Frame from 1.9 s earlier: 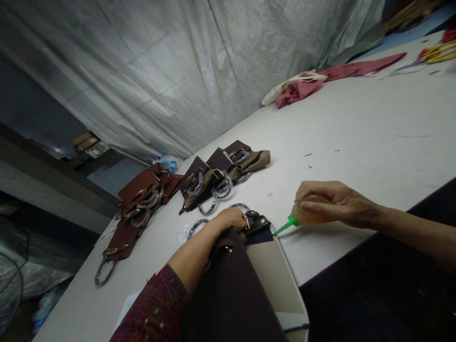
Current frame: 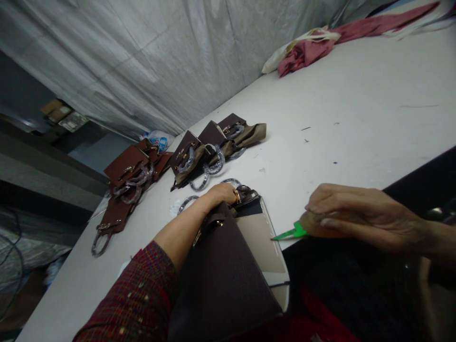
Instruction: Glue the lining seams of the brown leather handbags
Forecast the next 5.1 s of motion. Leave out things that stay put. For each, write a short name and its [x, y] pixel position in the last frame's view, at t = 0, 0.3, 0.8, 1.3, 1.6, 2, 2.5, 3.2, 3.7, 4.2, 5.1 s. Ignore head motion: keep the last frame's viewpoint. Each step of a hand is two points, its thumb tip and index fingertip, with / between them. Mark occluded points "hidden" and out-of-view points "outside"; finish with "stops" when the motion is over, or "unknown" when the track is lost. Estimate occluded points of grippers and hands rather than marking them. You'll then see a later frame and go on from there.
glue bottle with green nozzle: [319, 224] [326, 234] [332, 250] [298, 217] [297, 221] [300, 234] [291, 226] [289, 223] [289, 226] [288, 234] [278, 221]
dark brown leather handbag: hidden [230, 275] [221, 254] [208, 225] [210, 233] [214, 236] [203, 230] [202, 232] [203, 235] [203, 233] [195, 251]
right hand: [330, 230]/[321, 232] [340, 244]/[328, 241] [339, 251]/[332, 260] [298, 221]/[288, 220] [296, 223]/[288, 223] [301, 229]/[296, 228] [293, 222]/[287, 219] [289, 219]/[285, 217] [286, 219]/[282, 219] [290, 231]/[283, 229] [278, 221]/[271, 216]

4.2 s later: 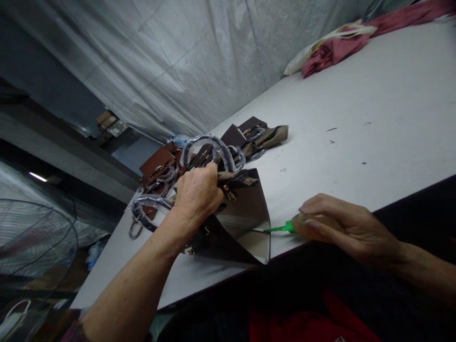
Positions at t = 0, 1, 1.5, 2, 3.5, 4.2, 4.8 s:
glue bottle with green nozzle: [307, 226] [297, 215] [299, 213] [304, 220] [308, 222] [307, 231] [307, 238]
dark brown leather handbag: [227, 221] [221, 234] [224, 243] [228, 247] stops
left hand: [212, 186]/[213, 179] [200, 221]/[210, 214] [214, 235]/[228, 220] [221, 250]/[233, 242] [222, 271]/[222, 274] [214, 261]/[219, 279] [225, 265]/[225, 272]
right hand: [309, 223]/[302, 221] [297, 215]/[290, 210] [299, 210]/[295, 207] [300, 211]/[296, 210] [304, 216]/[300, 217] [300, 223]/[296, 225] [303, 234]/[299, 237]

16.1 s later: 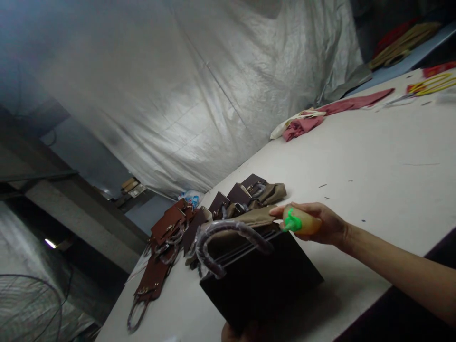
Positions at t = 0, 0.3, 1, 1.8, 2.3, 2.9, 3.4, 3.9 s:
glue bottle with green nozzle: [302, 223] [292, 226] [253, 272] [303, 297] [305, 330] outside [300, 275] [290, 304]
dark brown leather handbag: [258, 271] [257, 281] [232, 315] [231, 328] [230, 327] [230, 328] [224, 310] [224, 319]
right hand: [287, 207]/[273, 211] [282, 207]/[266, 215] [246, 239]/[220, 247] [282, 265]/[274, 274] [276, 294]/[266, 320] [252, 296]/[229, 315] [279, 253]/[265, 259] [268, 273]/[248, 281]

